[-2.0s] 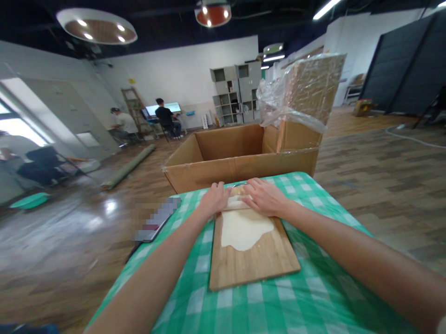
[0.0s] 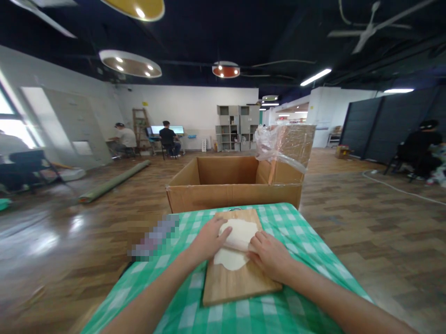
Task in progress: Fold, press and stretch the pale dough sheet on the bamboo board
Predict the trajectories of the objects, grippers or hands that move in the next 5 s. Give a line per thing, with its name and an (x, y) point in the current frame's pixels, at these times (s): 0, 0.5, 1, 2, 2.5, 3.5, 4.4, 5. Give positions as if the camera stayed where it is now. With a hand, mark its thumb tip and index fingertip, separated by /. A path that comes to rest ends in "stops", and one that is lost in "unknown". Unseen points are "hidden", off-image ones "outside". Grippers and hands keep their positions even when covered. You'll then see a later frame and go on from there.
pale dough sheet: (233, 250) (238, 244) (238, 243) (247, 215) (225, 248) (237, 247) (239, 239) (232, 240)
wooden rolling pin: (238, 244) (291, 234) (276, 259) (282, 264) stops
left hand: (229, 226)/(230, 223) (230, 227)/(225, 224) (229, 229)/(230, 225) (237, 205)/(237, 202) (223, 223)/(226, 225) (230, 233)/(234, 229) (226, 232)/(232, 236) (223, 227)/(226, 233)
right hand: (251, 251)/(252, 249) (296, 239)/(301, 249) (278, 254)/(287, 264) (251, 194)/(248, 199) (232, 228)/(229, 227) (232, 228)/(234, 233) (239, 212)/(244, 217) (233, 224)/(239, 228)

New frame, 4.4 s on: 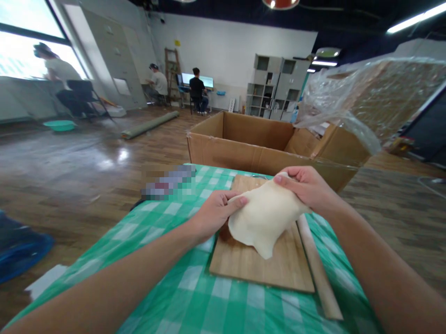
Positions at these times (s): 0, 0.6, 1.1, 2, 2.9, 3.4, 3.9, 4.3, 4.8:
pale dough sheet: (266, 213) (257, 212) (262, 217) (263, 214) (255, 232) (256, 227) (253, 229) stops
left hand: (250, 200)/(255, 206) (248, 192)/(248, 200) (246, 192)/(243, 210) (248, 189)/(252, 194) (245, 204)/(244, 205) (241, 199)/(243, 199) (238, 199)/(238, 194) (240, 201)/(244, 191) (249, 203)/(255, 197)
right hand: (274, 179)/(276, 188) (263, 193)/(268, 200) (250, 191)/(256, 206) (256, 186)/(259, 193) (261, 198)/(263, 202) (263, 196)/(263, 200) (260, 195)/(257, 196) (265, 199)/(261, 200) (265, 199)/(260, 201)

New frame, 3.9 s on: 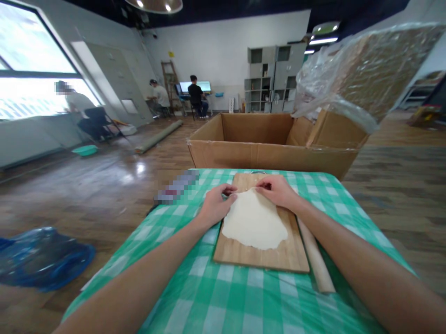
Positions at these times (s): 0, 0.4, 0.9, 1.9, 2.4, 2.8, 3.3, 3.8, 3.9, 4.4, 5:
left hand: (237, 195)/(237, 190) (239, 197)/(242, 187) (247, 198)/(253, 191) (249, 195)/(252, 189) unknown
right hand: (258, 189)/(256, 191) (263, 192)/(259, 194) (263, 192)/(259, 195) (260, 192)/(256, 194) (256, 189)/(256, 193) (261, 196)/(261, 199) (265, 200)/(261, 202) unknown

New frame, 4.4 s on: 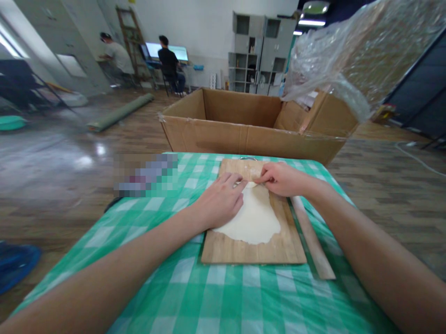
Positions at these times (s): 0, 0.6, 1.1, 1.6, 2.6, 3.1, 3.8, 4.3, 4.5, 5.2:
pale dough sheet: (251, 215) (253, 216) (253, 216) (251, 216) (241, 218) (243, 216) (247, 216) (247, 216) (245, 219) (245, 221)
left hand: (243, 195)/(250, 184) (249, 203)/(255, 187) (248, 202)/(256, 188) (244, 199)/(247, 197) (223, 180)/(230, 180) (226, 178)/(232, 177) (241, 197)/(248, 191) (242, 193)/(250, 187) (242, 186)/(249, 178) (247, 187)/(249, 191)
right hand: (268, 183)/(255, 188) (266, 185)/(256, 188) (270, 182)/(258, 183) (263, 185)/(250, 184) (244, 193)/(229, 184) (248, 182)/(234, 176) (260, 180)/(263, 182) (258, 183)/(262, 186) (255, 187)/(259, 186) (250, 185)/(252, 188)

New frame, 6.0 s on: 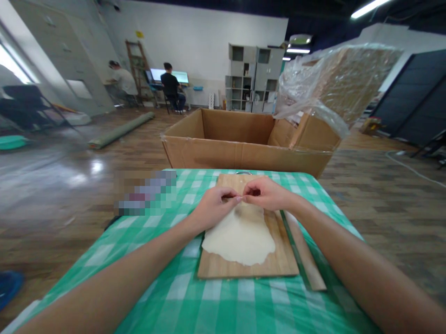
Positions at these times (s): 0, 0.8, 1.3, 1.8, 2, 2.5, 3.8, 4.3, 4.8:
pale dough sheet: (240, 235) (235, 233) (238, 233) (241, 234) (243, 232) (243, 233) (240, 229) (238, 220) (236, 213)
left hand: (241, 198)/(242, 203) (241, 196)/(236, 199) (241, 197)/(241, 200) (239, 198)/(240, 200) (239, 199)/(240, 200) (238, 201)/(238, 196) (241, 198)/(241, 199) (238, 191)/(237, 196) (231, 184)/(229, 187)
right hand: (244, 200)/(247, 202) (243, 196)/(248, 200) (244, 198)/(246, 201) (243, 198)/(244, 202) (244, 195)/(245, 200) (241, 196)/(242, 201) (247, 196)/(249, 199) (242, 189)/(241, 190) (241, 198)/(241, 201)

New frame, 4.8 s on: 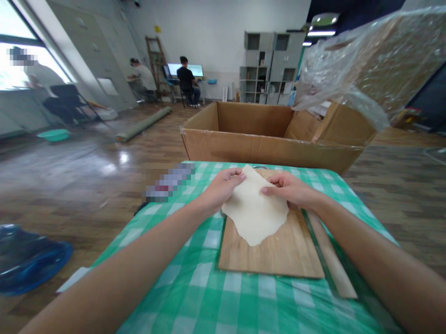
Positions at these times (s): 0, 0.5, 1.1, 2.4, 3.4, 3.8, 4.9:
pale dough sheet: (255, 207) (270, 211) (263, 217) (269, 202) (267, 217) (264, 223) (268, 225)
left hand: (250, 177)/(247, 180) (249, 191)/(250, 187) (260, 187)/(260, 183) (259, 187)/(255, 192) (260, 189)/(260, 191) (257, 191)/(253, 198) (262, 187)/(249, 196)
right hand: (261, 193)/(259, 195) (266, 189)/(268, 188) (262, 196)/(256, 177) (274, 185)/(273, 174) (266, 196)/(259, 197) (262, 196)/(259, 201) (255, 186)/(259, 197)

